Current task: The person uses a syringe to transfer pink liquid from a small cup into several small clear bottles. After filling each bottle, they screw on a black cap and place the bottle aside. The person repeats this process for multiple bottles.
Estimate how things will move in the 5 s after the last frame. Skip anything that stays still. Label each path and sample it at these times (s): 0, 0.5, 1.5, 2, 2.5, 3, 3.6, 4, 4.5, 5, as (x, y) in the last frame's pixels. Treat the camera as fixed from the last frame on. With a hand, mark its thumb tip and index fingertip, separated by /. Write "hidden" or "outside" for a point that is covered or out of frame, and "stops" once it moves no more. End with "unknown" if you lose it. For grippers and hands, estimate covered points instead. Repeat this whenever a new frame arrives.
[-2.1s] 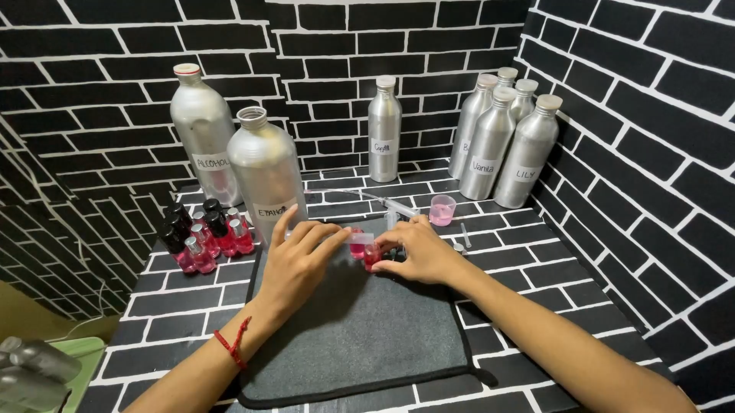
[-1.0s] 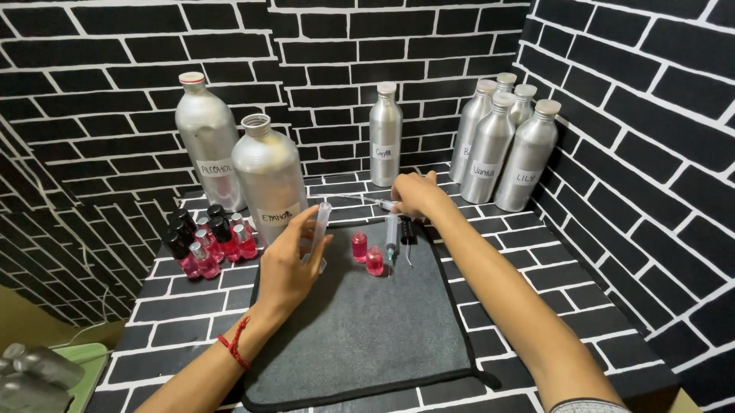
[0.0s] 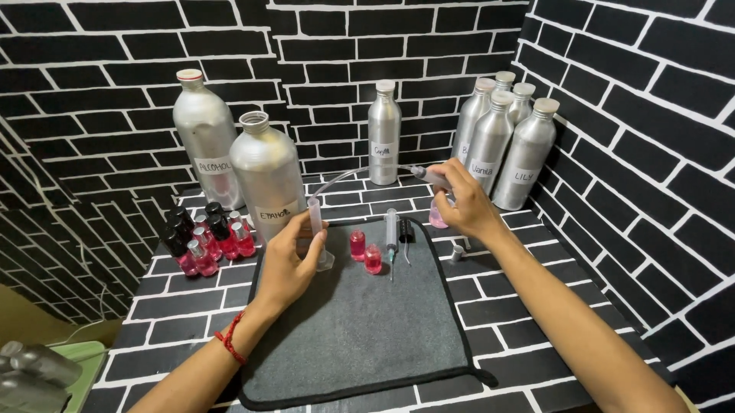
clear plastic graduated cylinder: (318, 231) (318, 230) (314, 235) (316, 247) (322, 254) stops
syringe with long flexible tube: (435, 178) (439, 178) (397, 171) (383, 143) (397, 168) (404, 164) stops
left hand: (322, 234)/(320, 211) (322, 235)/(320, 210) (315, 231)/(321, 207) (321, 234)/(331, 216) (329, 243)/(341, 226) stops
right hand: (440, 191)/(427, 174) (444, 189)/(430, 174) (397, 188)/(393, 165) (389, 114)/(381, 121) (435, 133)/(410, 128) (434, 141)/(416, 141) (436, 140)/(419, 137) (449, 129)/(420, 124) (430, 132)/(411, 126) (424, 137)/(405, 132)

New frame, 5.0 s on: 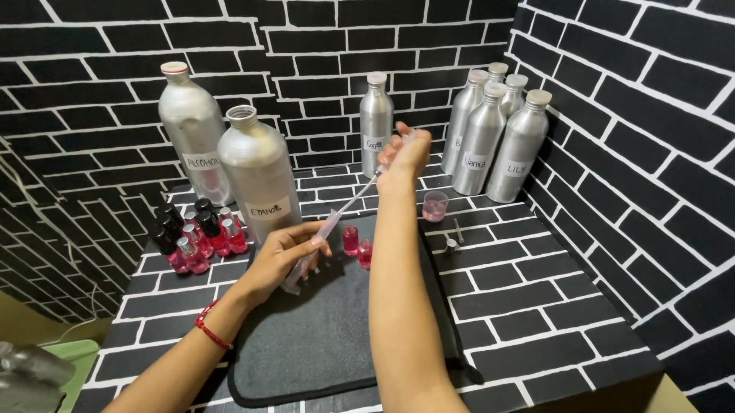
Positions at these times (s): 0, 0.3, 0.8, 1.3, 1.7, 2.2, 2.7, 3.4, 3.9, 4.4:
clear plastic graduated cylinder: (312, 250) (312, 252) (313, 250) (313, 251) (312, 251) (312, 250) (308, 240) (305, 233) (304, 229) (312, 233)
syringe with long flexible tube: (395, 154) (397, 153) (392, 152) (391, 144) (388, 152) (385, 146) (398, 145) (397, 186) (400, 209) (381, 208)
left hand: (319, 240)/(330, 221) (320, 240)/(331, 221) (320, 240)/(330, 221) (319, 239)/(331, 221) (320, 240)/(332, 223) (318, 239)/(330, 222) (314, 231)/(318, 211) (313, 228)/(309, 202) (310, 226)/(312, 203) (323, 232)/(321, 214)
right hand: (418, 131)/(399, 126) (435, 122)/(408, 113) (414, 125)/(393, 120) (400, 132)/(424, 122) (394, 132)/(391, 123) (386, 129)/(421, 121) (404, 122)/(416, 121) (403, 173)/(405, 173) (408, 210)/(406, 198) (377, 255)/(378, 228)

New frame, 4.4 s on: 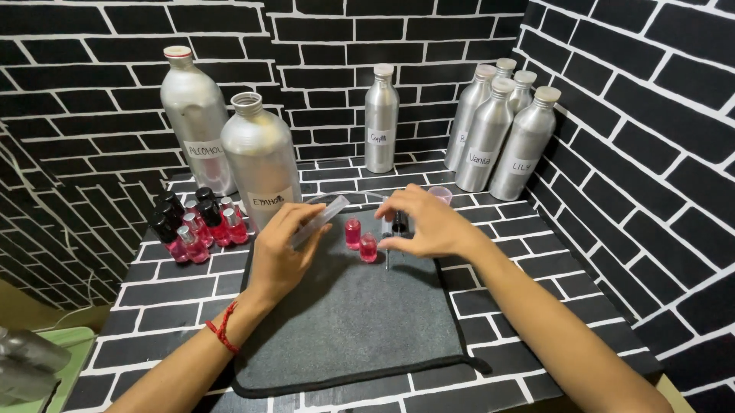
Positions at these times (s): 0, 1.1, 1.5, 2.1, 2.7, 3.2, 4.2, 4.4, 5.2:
clear plastic graduated cylinder: (315, 225) (336, 233) (336, 232) (336, 232) (336, 232) (336, 229) (318, 217) (322, 208) (316, 205)
syringe with long flexible tube: (392, 202) (392, 202) (392, 202) (392, 202) (392, 202) (392, 202) (412, 206) (415, 206) (407, 210)
left hand: (326, 224)/(324, 206) (336, 237)/(344, 228) (331, 236)/(344, 227) (326, 236)/(342, 226) (324, 236)/(343, 226) (322, 233)/(345, 222) (321, 220)/(314, 192) (323, 207)/(317, 179) (313, 209)/(307, 184)
right hand: (380, 248)/(381, 221) (368, 257)/(374, 244) (368, 256)/(374, 245) (368, 257)/(371, 243) (368, 257)/(371, 243) (368, 259)/(372, 243) (421, 212)/(418, 209) (414, 214)/(411, 211) (398, 232)/(383, 237)

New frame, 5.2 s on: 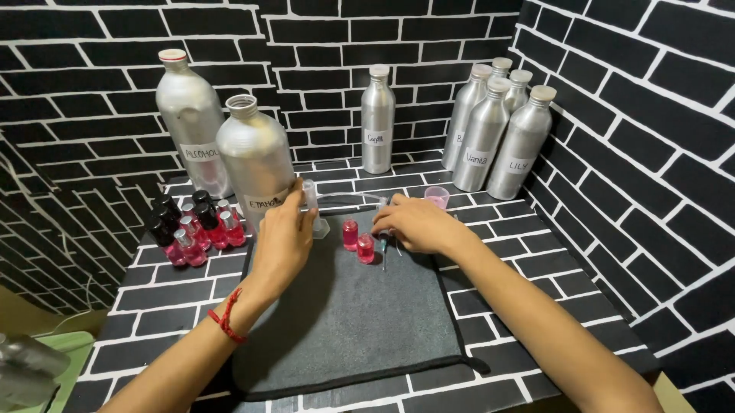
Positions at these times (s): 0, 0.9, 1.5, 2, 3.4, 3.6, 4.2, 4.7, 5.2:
syringe with green-hub needle: (384, 224) (390, 208) (399, 172) (416, 157) (348, 196) (348, 204) (348, 203) (351, 202) (355, 197)
small clear bottle of pink liquid: (350, 235) (350, 235) (350, 235) (348, 233) (326, 235) (327, 241) (318, 252) stops
left hand: (310, 210)/(303, 186) (338, 251)/(338, 214) (343, 256)/(344, 214) (351, 241)/(355, 219) (333, 232)/(339, 207) (336, 219)/(347, 207) (332, 207)/(353, 218) (335, 208)/(354, 221) (334, 207)/(343, 234)
right hand: (395, 232)/(380, 237) (392, 211)/(377, 200) (406, 180)/(385, 167) (401, 170)/(452, 120) (361, 164)/(356, 165) (352, 177)/(354, 184) (352, 169)/(369, 189) (352, 169)/(370, 189) (363, 159)/(386, 178)

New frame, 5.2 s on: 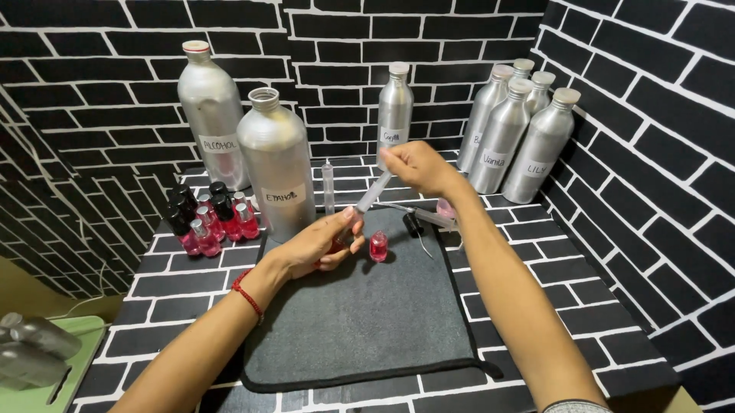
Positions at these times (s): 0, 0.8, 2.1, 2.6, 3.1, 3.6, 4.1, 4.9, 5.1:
right hand: (382, 158)/(404, 177) (399, 142)/(420, 168) (395, 143)/(419, 167) stops

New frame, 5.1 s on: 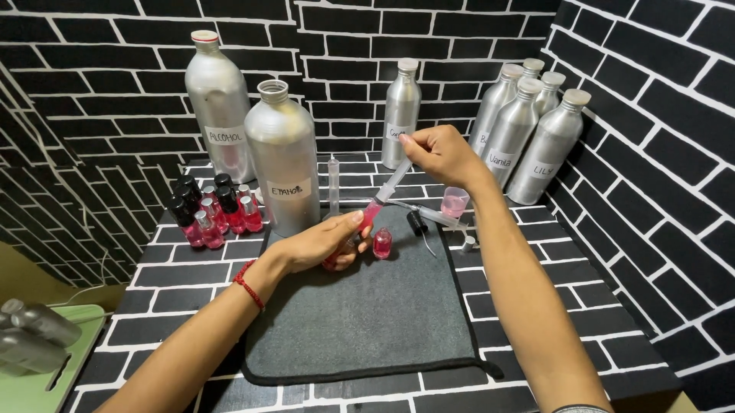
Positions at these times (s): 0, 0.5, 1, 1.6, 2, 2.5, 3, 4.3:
syringe with green-hub needle: (380, 197) (380, 193) (379, 181) (376, 184) (383, 178) (390, 174) (397, 169) (400, 167)
small clear bottle of pink liquid: (336, 255) (339, 252) (339, 242) (340, 232) (349, 227) (357, 226) stops
left hand: (362, 211)/(367, 237) (361, 209)/(365, 236) (364, 209)/(361, 202) (348, 243)/(348, 209) (363, 241)/(357, 211) stops
right hand: (401, 140)/(426, 167) (396, 137)/(412, 164) (385, 168)/(415, 134) (379, 178)/(414, 130) (382, 173)/(417, 117) (394, 163)/(427, 110) (403, 155)/(432, 107) (411, 152)/(433, 113)

